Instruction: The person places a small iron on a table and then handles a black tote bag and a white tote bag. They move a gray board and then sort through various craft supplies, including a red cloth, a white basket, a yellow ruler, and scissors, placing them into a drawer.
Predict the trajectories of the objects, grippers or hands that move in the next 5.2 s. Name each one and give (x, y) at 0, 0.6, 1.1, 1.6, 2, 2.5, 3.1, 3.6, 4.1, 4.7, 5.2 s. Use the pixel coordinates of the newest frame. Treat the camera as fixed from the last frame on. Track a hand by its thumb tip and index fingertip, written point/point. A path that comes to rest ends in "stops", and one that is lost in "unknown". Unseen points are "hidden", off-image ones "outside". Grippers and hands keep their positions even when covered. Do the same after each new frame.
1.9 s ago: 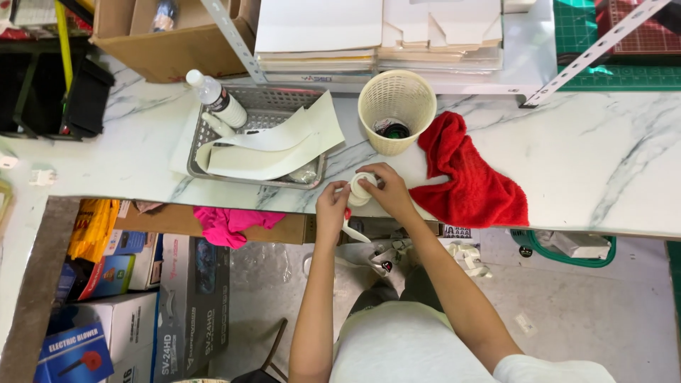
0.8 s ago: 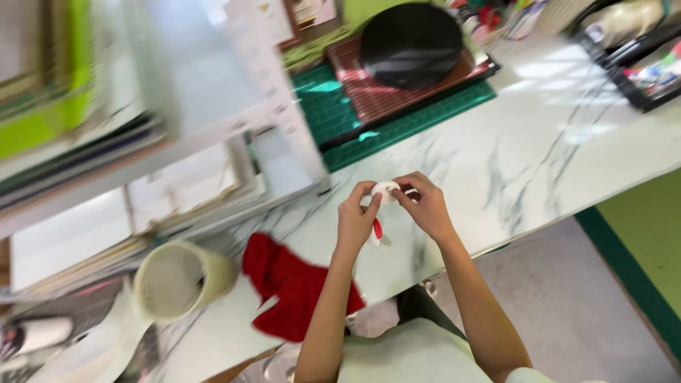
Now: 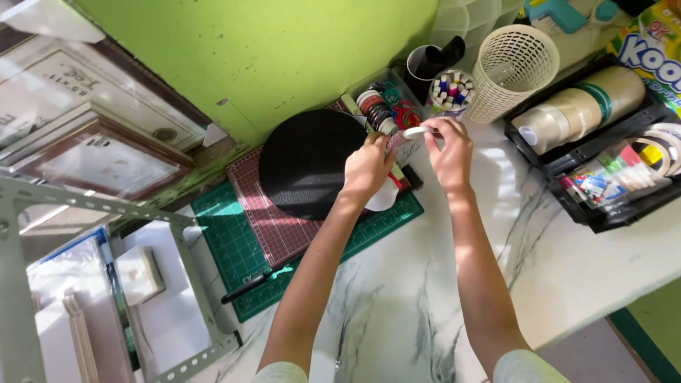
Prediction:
white ribbon spool: (417, 132) (401, 127) (396, 137) (396, 137) hidden hidden hidden hidden hidden hidden hidden
white paper piece with red loop: (384, 193) (396, 182) (366, 242) (251, 345) outside outside outside outside outside outside outside
red cloth: outside outside outside outside outside (196, 360) outside outside outside outside outside
left hand: (395, 150)/(387, 139) (401, 145)/(389, 128) (361, 210)/(360, 209) (252, 328)/(252, 321) outside outside outside outside outside outside outside
right hand: (428, 132)/(428, 121) (405, 129)/(395, 123) (382, 196)/(377, 188) (266, 333)/(266, 314) outside/(195, 358) (187, 338)/(171, 318) outside outside outside outside outside

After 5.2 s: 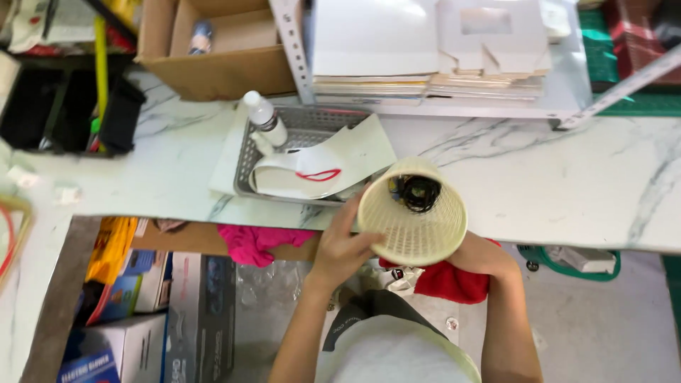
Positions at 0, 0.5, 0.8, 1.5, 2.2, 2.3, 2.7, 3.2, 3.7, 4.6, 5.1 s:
red cloth: (452, 279) (334, 280) (205, 254) (222, 210) (153, 208) stops
small white mesh basket: (413, 213) (242, 287) (164, 314) (141, 244) (103, 209) (88, 203) (85, 198) (45, 198) (34, 197) (26, 195) (23, 198)
yellow ruler: (101, 66) (101, 66) (101, 66) (101, 66) (101, 66) (101, 66) (101, 66) (101, 66) (101, 66) (101, 66) (237, 109)
black elastic loops: (419, 193) (419, 193) (419, 193) (419, 193) (419, 193) (419, 193) (298, 195) (18, 201) (98, 123) hidden hidden
left hand: (380, 244)/(376, 236) (267, 327)/(256, 329) (198, 350)/(184, 356) (124, 275)/(111, 274) (94, 244)/(73, 239) (90, 237)/(70, 234) (83, 235)/(59, 211) (43, 234)/(25, 228) (35, 233)/(11, 229) (26, 233)/outside (26, 236)/outside
right hand: (431, 250)/(416, 236) (324, 259)/(306, 237) (231, 223)/(221, 199) (226, 210)/(206, 196) (140, 208)/(114, 180) (126, 190)/(104, 173) (116, 208)/(110, 201) (27, 200)/(17, 187) (107, 124)/(93, 114) (168, 132)/(166, 130) (159, 109)/(164, 105)

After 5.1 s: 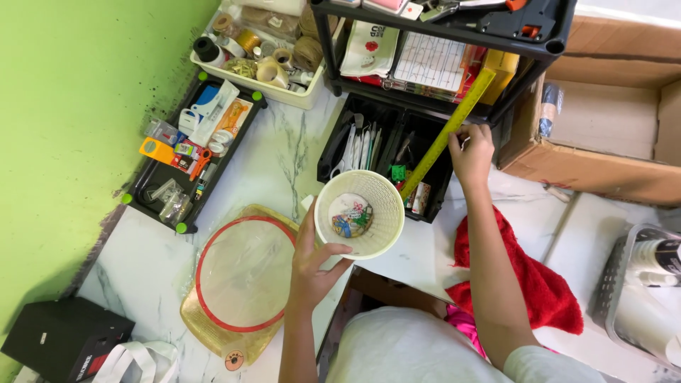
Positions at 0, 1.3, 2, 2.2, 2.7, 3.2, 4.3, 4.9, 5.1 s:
small white mesh basket: (359, 214) (480, 275) outside outside outside outside outside outside outside
yellow ruler: (449, 131) (580, 257) outside outside outside outside hidden hidden hidden
left hand: (355, 257)/(347, 249) (446, 309)/(449, 294) outside outside outside outside outside outside outside
right hand: (452, 133)/(461, 131) (561, 261)/(577, 248) outside outside outside outside outside outside outside

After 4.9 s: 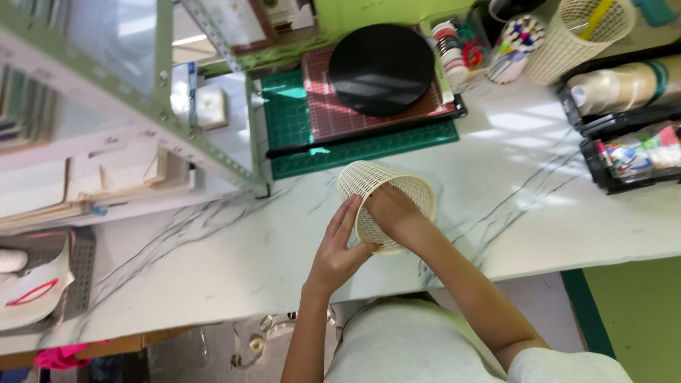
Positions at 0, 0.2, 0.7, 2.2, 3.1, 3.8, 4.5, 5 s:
small white mesh basket: (387, 204) (359, 209) (226, 269) outside outside outside outside outside
left hand: (374, 247)/(365, 247) (352, 253)/(345, 253) (230, 314)/(219, 311) outside outside outside outside outside
right hand: (377, 210)/(371, 203) (348, 215)/(343, 209) (249, 266)/(236, 257) outside outside outside outside outside

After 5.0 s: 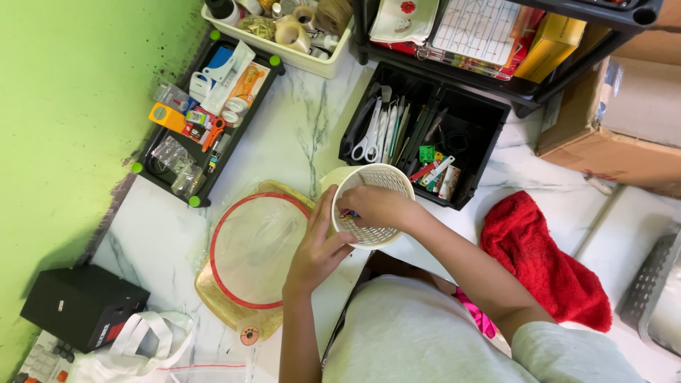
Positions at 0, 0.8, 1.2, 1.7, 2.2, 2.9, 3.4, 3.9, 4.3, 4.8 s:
small white mesh basket: (369, 203) (412, 188) (419, 184) (419, 183) (416, 187) (433, 188) (426, 194) (391, 192) (397, 197) (423, 199)
bunch of colorful paper clips: (349, 214) (466, 146) (463, 137) stops
few blue and yellow paper clips: hidden (409, 208) (409, 208) (409, 208) (409, 208) hidden hidden (449, 159) (468, 154) hidden
left hand: (354, 244)/(348, 239) (398, 229)/(383, 216) (403, 224)/(390, 211) (403, 223)/(389, 210) (390, 229)/(384, 217) (413, 232)/(411, 229) (416, 232)/(413, 223) (372, 232)/(363, 226) (374, 234)/(367, 228) (400, 227)/(393, 223)
right hand: (358, 223)/(340, 214) (456, 156)/(448, 137) (470, 138)/(467, 136) (475, 146)/(474, 148) (491, 177)/(479, 172) (405, 195)/(397, 189) (397, 215)/(391, 203) (452, 176)/(440, 158) (474, 155)/(469, 148) (406, 201)/(397, 190)

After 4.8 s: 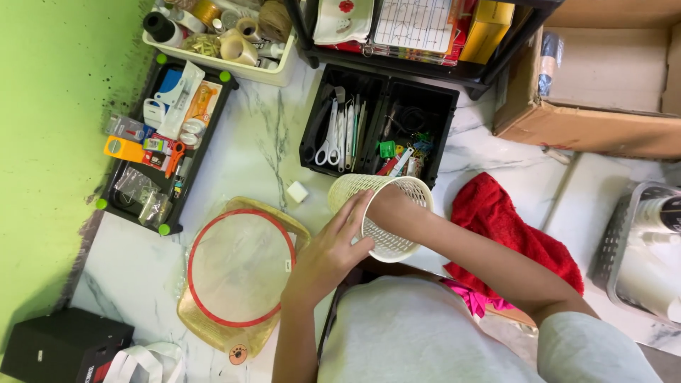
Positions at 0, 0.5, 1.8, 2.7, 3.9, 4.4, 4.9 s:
small white mesh basket: (381, 213) (378, 218) (346, 207) (312, 197) (250, 117) stops
left hand: (363, 244)/(355, 243) (371, 248)/(363, 246) (336, 247)/(322, 240) (288, 221)/(312, 204) (270, 147)/(256, 142) (266, 154)/(243, 139) (282, 175)/(281, 168)
right hand: (374, 211)/(363, 202) (363, 233)/(364, 229) (431, 145)/(430, 139) (328, 255)/(316, 197) (319, 139)/(337, 91) (320, 146)/(336, 115) (346, 132)/(350, 103)

